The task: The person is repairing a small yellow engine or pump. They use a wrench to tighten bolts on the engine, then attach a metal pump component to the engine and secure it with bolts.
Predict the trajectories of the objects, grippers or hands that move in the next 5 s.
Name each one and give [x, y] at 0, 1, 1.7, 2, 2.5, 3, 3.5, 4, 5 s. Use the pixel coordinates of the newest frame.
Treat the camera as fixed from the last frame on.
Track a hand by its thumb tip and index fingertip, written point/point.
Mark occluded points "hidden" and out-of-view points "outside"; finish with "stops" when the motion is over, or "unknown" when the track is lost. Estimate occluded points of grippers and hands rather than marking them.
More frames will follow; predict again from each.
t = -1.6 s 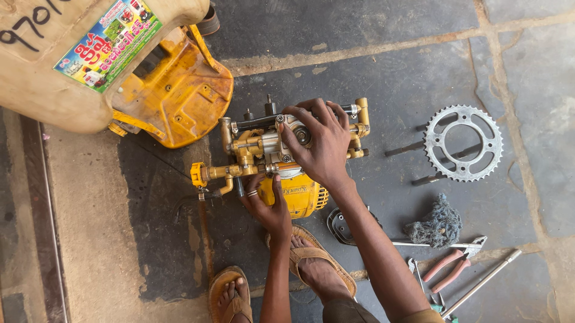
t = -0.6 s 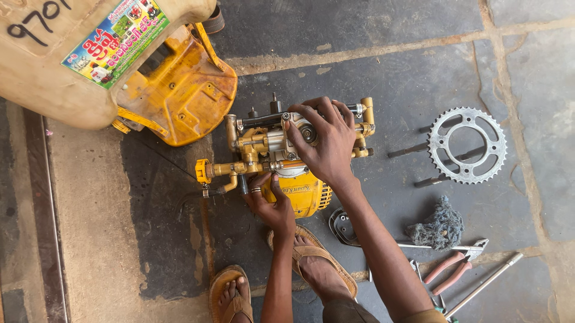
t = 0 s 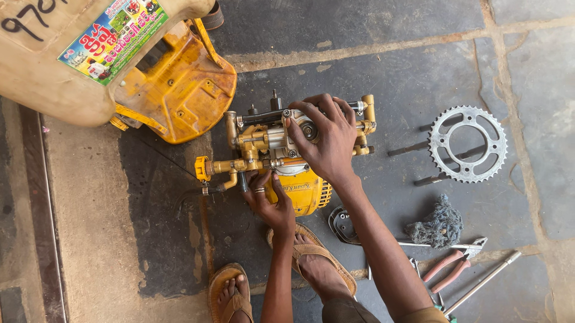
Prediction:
blue-grey rag: [438, 225] [438, 225] [438, 225] [427, 216] [302, 186] [296, 222] [284, 232] [276, 240] hidden
left hand: [277, 178]/[270, 171] [278, 178]/[275, 163] [281, 114]/[263, 99] [280, 122]/[264, 112] [279, 117]/[261, 115] [279, 114]/[264, 115] [275, 112]/[267, 125] [277, 112]/[269, 128] [277, 117]/[265, 128]
right hand: [289, 121]/[293, 107] [289, 124]/[293, 106] [409, 226]/[426, 209] [428, 218]/[440, 209] [307, 184]/[316, 164] [297, 235]/[299, 212] [269, 214]/[262, 193] [278, 258]/[267, 239] [289, 261]/[285, 253]

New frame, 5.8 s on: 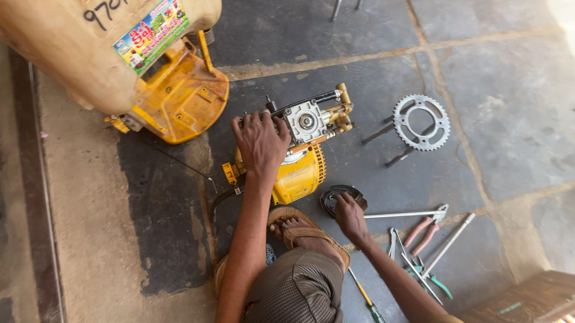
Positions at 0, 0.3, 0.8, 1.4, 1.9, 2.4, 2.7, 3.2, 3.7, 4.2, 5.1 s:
yellow engine with metal pump: [293, 153] [297, 156] [305, 147] stops
left hand: [276, 118]/[266, 123] [280, 117]/[268, 118] [285, 115]/[275, 122] [287, 115]/[276, 121] [289, 114]/[278, 116] [290, 114]/[277, 115] [289, 114]/[278, 118] [290, 113]/[278, 116] stops
right hand: [339, 208]/[335, 199] [341, 206]/[336, 195] [321, 135]/[322, 126] [307, 124]/[304, 112] [312, 129]/[309, 113] [312, 134]/[308, 123] [313, 131]/[311, 120] [310, 132]/[311, 131] [313, 127]/[309, 122] [314, 128]/[310, 124] [316, 130]/[312, 118]

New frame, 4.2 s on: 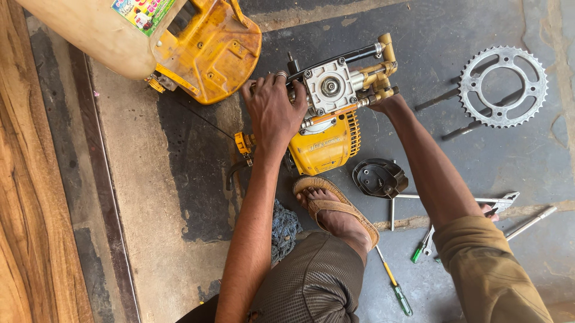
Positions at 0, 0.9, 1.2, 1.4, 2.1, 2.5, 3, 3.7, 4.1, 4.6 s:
yellow engine with metal pump: [318, 122] [318, 122] [319, 123] [318, 122] [315, 126] [315, 126] [314, 125] [313, 133] [309, 134] [311, 129]
right hand: [348, 94]/[344, 88] [348, 97]/[344, 82] [346, 93]/[342, 80] [344, 90]/[341, 80] [367, 93]/[346, 80] [366, 98]/[348, 83] [364, 96]/[349, 81] [350, 99]/[351, 88] [353, 100]/[354, 89] [358, 96]/[356, 86]

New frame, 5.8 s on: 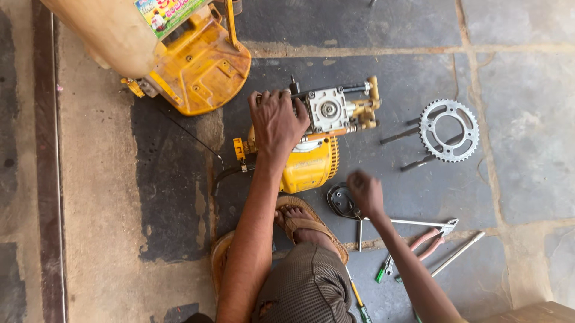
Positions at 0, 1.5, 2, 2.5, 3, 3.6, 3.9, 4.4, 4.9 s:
yellow engine with metal pump: [307, 141] [308, 144] [309, 147] [307, 145] [304, 160] [305, 184] [302, 181] [299, 186] [300, 193]
left hand: [296, 101]/[287, 102] [295, 100]/[285, 92] [293, 136]/[297, 93] [297, 144]/[291, 97] [292, 165]/[279, 128] [302, 198]/[268, 155] [302, 196]/[274, 160] [302, 191]/[285, 162] [285, 185]/[282, 173]
right hand: [350, 180]/[351, 181] [333, 203]/[331, 189] [300, 229]/[299, 216] [332, 264]/[336, 250] outside [291, 179]/[281, 169] [302, 185]/[293, 172] [297, 184]/[292, 174] [293, 178]/[290, 170]

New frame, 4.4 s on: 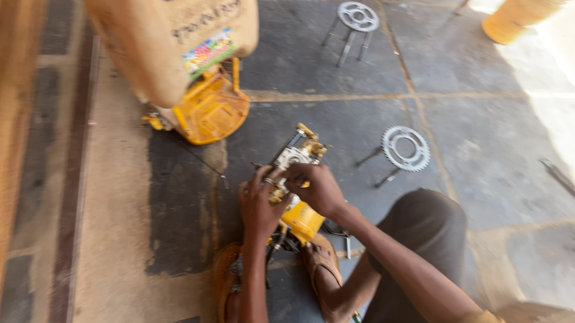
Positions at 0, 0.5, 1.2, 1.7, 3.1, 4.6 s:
left hand: [292, 196]/[278, 172] [279, 188]/[276, 179] [235, 180]/[232, 175] [251, 193]/[249, 185] [266, 187]/[265, 180] [270, 183]/[264, 173]
right hand: [289, 185]/[285, 177] [285, 182]/[282, 177] [294, 198]/[278, 181] [299, 193]/[283, 174] [295, 201]/[272, 182] [297, 199]/[274, 176]

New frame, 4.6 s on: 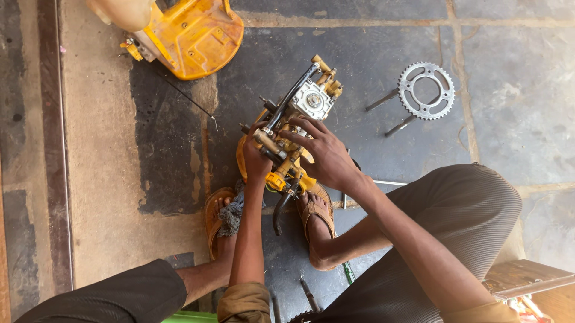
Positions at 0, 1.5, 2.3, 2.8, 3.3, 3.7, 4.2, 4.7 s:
yellow engine with metal pump: [289, 144] [304, 140] [301, 140] [298, 139] [297, 138] [296, 137] [293, 137] [288, 137]

